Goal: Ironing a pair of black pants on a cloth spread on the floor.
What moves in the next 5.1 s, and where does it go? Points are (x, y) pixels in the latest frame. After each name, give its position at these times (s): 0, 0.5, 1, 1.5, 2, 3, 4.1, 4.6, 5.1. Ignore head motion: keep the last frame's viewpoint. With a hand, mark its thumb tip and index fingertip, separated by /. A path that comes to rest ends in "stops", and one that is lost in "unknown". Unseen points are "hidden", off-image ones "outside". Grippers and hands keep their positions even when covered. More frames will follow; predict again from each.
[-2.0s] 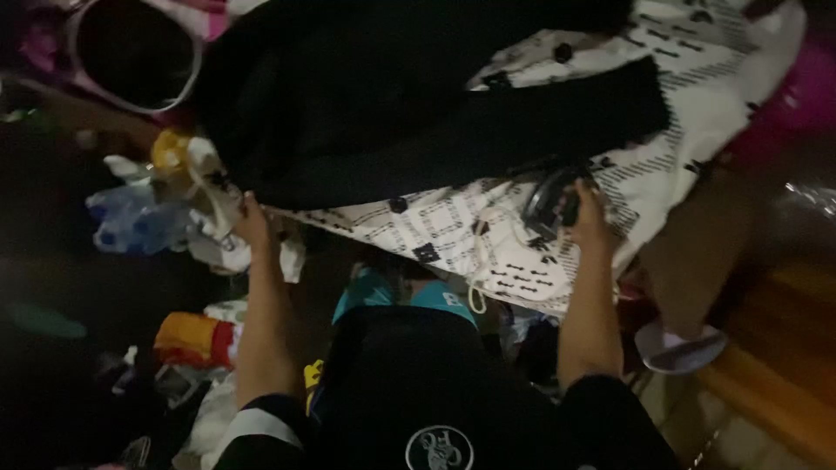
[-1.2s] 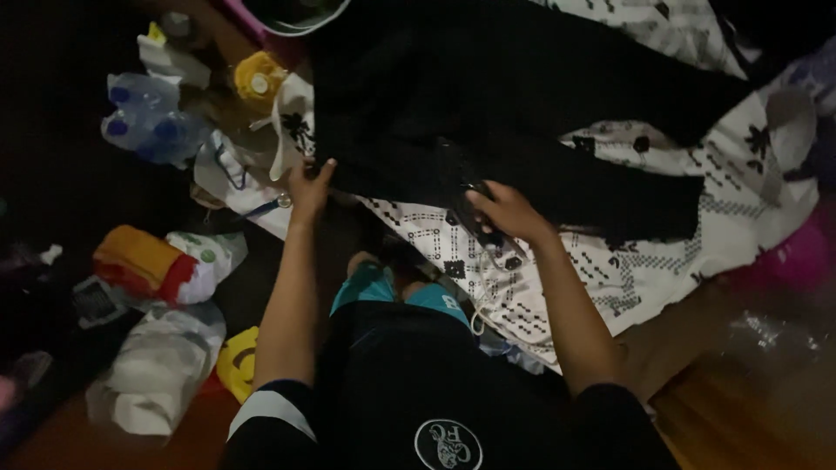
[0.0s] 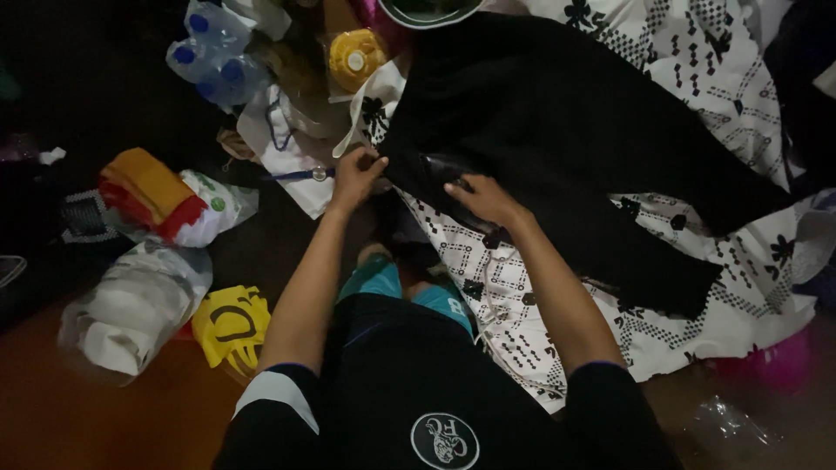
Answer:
black clothes iron: (460, 189) (455, 192) (437, 180) (435, 181) (431, 176) (463, 175) (460, 185) (460, 195) (454, 198)
black pants: (555, 150) (556, 153) (564, 150) (563, 148) (560, 147) (568, 162) (575, 170) (570, 168) (568, 166)
right hand: (446, 187)/(454, 186) (441, 192)/(449, 190) (427, 186)/(434, 185) (421, 185)/(429, 187) (421, 182)/(432, 183) (448, 171)/(458, 174) (444, 177)/(455, 174) (444, 190)/(449, 191) (440, 201)/(445, 199)

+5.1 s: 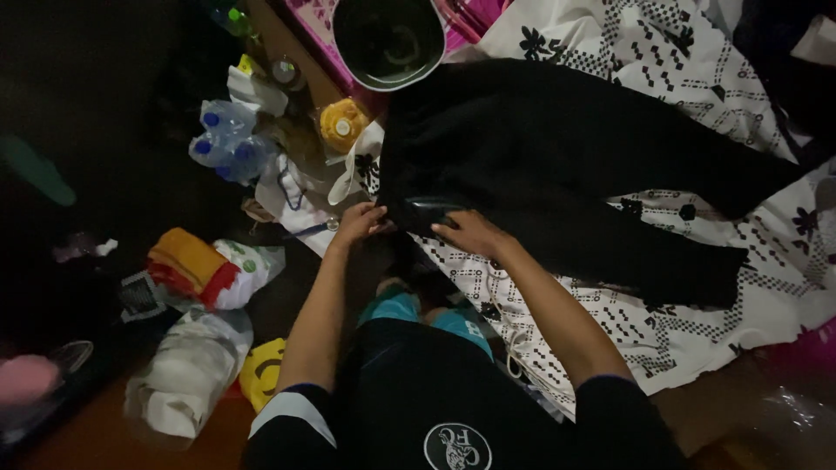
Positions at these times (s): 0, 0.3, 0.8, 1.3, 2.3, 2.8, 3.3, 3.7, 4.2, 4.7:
black clothes iron: (447, 222) (428, 208) (435, 219) (447, 224) (460, 211) (461, 188) (457, 188) (457, 222) (444, 223) (434, 210)
black pants: (555, 172) (557, 173) (558, 174) (550, 172) (561, 200) (550, 181) (548, 181) (553, 168) stops
left hand: (383, 207)/(382, 210) (382, 207)/(382, 209) (377, 204)/(377, 206) (376, 203)/(378, 207) (394, 201)/(390, 198) (386, 180)/(383, 171) (375, 177)/(376, 177) (374, 194)/(374, 192) stops
right hand: (433, 227)/(439, 224) (415, 209)/(425, 209) (422, 228)/(429, 225) (433, 231)/(440, 230) (455, 202)/(458, 209) (453, 180)/(456, 187) (448, 179)/(451, 186) (447, 216)/(450, 215) (435, 224)/(438, 222) (423, 217)/(430, 219)

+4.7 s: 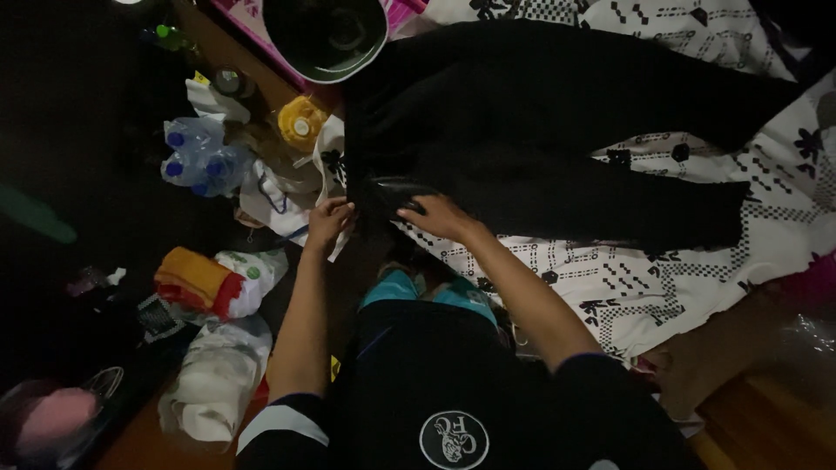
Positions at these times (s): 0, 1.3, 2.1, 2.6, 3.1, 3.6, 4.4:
black clothes iron: (413, 204) (471, 223) (482, 189) (457, 217) (467, 202) (508, 190) (494, 211)
black pants: (529, 131) (533, 155) (529, 151) (529, 147) (530, 147) (524, 147) (514, 149)
left hand: (351, 203)/(351, 198) (382, 201)/(377, 164) (384, 207)/(377, 163) (382, 204)/(376, 165) (382, 201)/(377, 163) (382, 203)/(371, 158) (380, 203)/(366, 158)
right hand: (401, 213)/(412, 212) (478, 209)/(470, 222) (489, 176)/(478, 193) (463, 200)/(456, 215) (473, 194)/(462, 206) (511, 186)/(499, 200) (502, 197)/(488, 212)

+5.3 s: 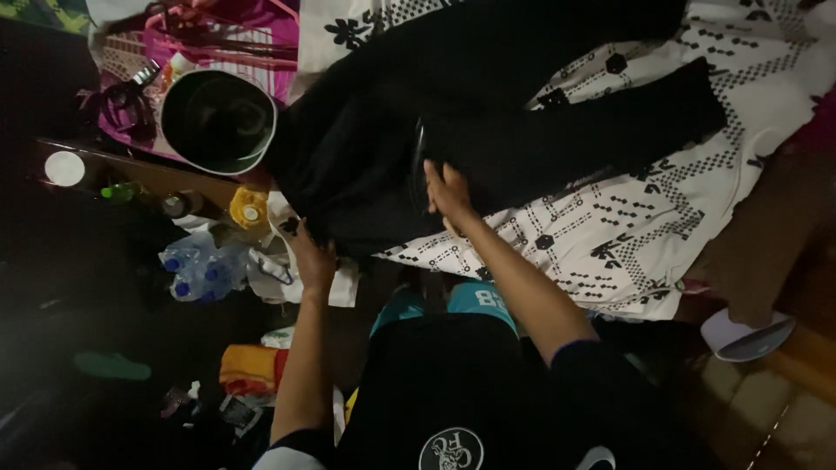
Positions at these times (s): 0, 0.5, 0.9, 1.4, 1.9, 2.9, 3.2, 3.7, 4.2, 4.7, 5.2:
black clothes iron: (431, 170) (429, 172) (453, 180) (463, 183) (470, 192) (502, 171) (502, 194) (508, 200) (521, 182) (549, 161) (542, 174)
black pants: (464, 115) (462, 121) (457, 125) (442, 129) (445, 131) (444, 131) (445, 132) (440, 132) (439, 135) (431, 133) (421, 145)
left hand: (330, 239)/(302, 216) (329, 236)/(307, 218) (328, 234)/(306, 220) (379, 234)/(358, 201) (378, 236)/(360, 204) (379, 228)/(357, 186) (372, 217)/(358, 188) (371, 219)/(356, 188) (368, 224)/(353, 190) (358, 228)/(342, 185) (418, 245)/(409, 217)
right hand: (426, 162)/(431, 182) (426, 164)/(429, 183) (450, 172)/(448, 182) (464, 164)/(462, 171) (474, 174)/(478, 182) (512, 155)/(516, 156) (512, 174)/(511, 182) (516, 183)/(518, 186) (529, 171)/(535, 171) (569, 141)/(572, 146) (561, 153)/(564, 161)

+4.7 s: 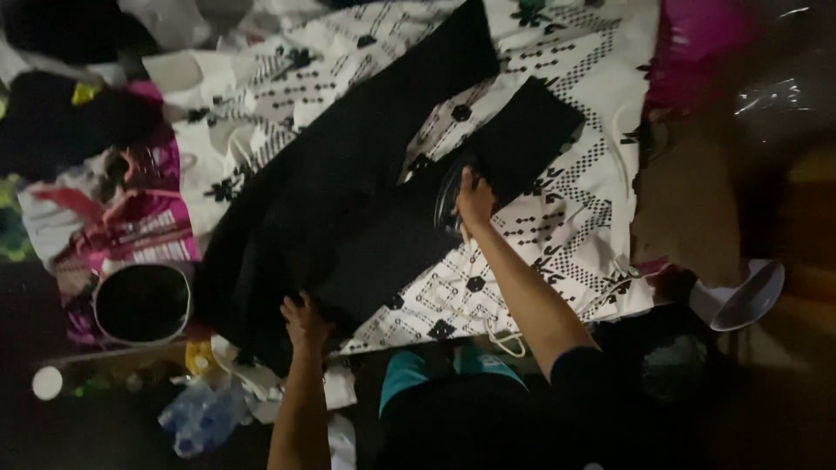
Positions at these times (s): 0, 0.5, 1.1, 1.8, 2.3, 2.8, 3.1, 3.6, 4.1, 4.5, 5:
black clothes iron: (460, 193) (462, 206) (463, 196) (450, 205) (482, 195) (486, 177) (501, 203) (504, 199) (503, 199) (526, 159) (532, 138)
left hand: (330, 320)/(302, 289) (393, 312)/(375, 290) stops
right hand: (462, 171)/(477, 171) (463, 183)/(480, 185) (464, 176)/(473, 178) (444, 188)/(458, 196) (488, 168)/(496, 177) (487, 152)/(505, 157) (506, 173)/(512, 183) (513, 170)/(523, 174) (510, 171)/(515, 171) (536, 132)/(551, 136) (541, 110)/(537, 123)

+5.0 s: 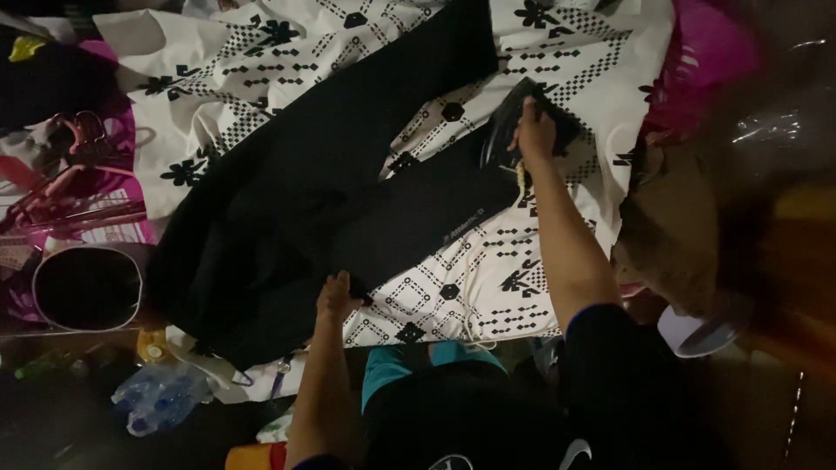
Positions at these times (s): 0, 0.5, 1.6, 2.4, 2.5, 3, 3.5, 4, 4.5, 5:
black clothes iron: (515, 128) (534, 145) (511, 124) (526, 168) (541, 161) (517, 159) (482, 184) (463, 204) (451, 194) (426, 216)
black pants: (333, 198) (331, 198) (336, 195) (338, 193) (337, 193) (335, 193) (333, 192) (335, 186) (343, 196) (365, 188)
left hand: (362, 303)/(345, 279) (364, 300)/(344, 268) (369, 297)/(351, 270) (370, 297)/(352, 272) (369, 297)/(350, 270) (370, 295)/(351, 266) (370, 294)/(352, 269) (372, 292)/(355, 274) (278, 322)/(244, 332) (277, 332)/(274, 344)
right hand: (527, 99)/(520, 112) (554, 116)/(553, 133) (527, 97)/(517, 117) (546, 125)/(543, 132) (558, 124)/(566, 136) (532, 125)/(524, 141) (488, 153)/(487, 177) (468, 175)/(468, 197) (456, 168)/(460, 183) (428, 194)/(431, 207)

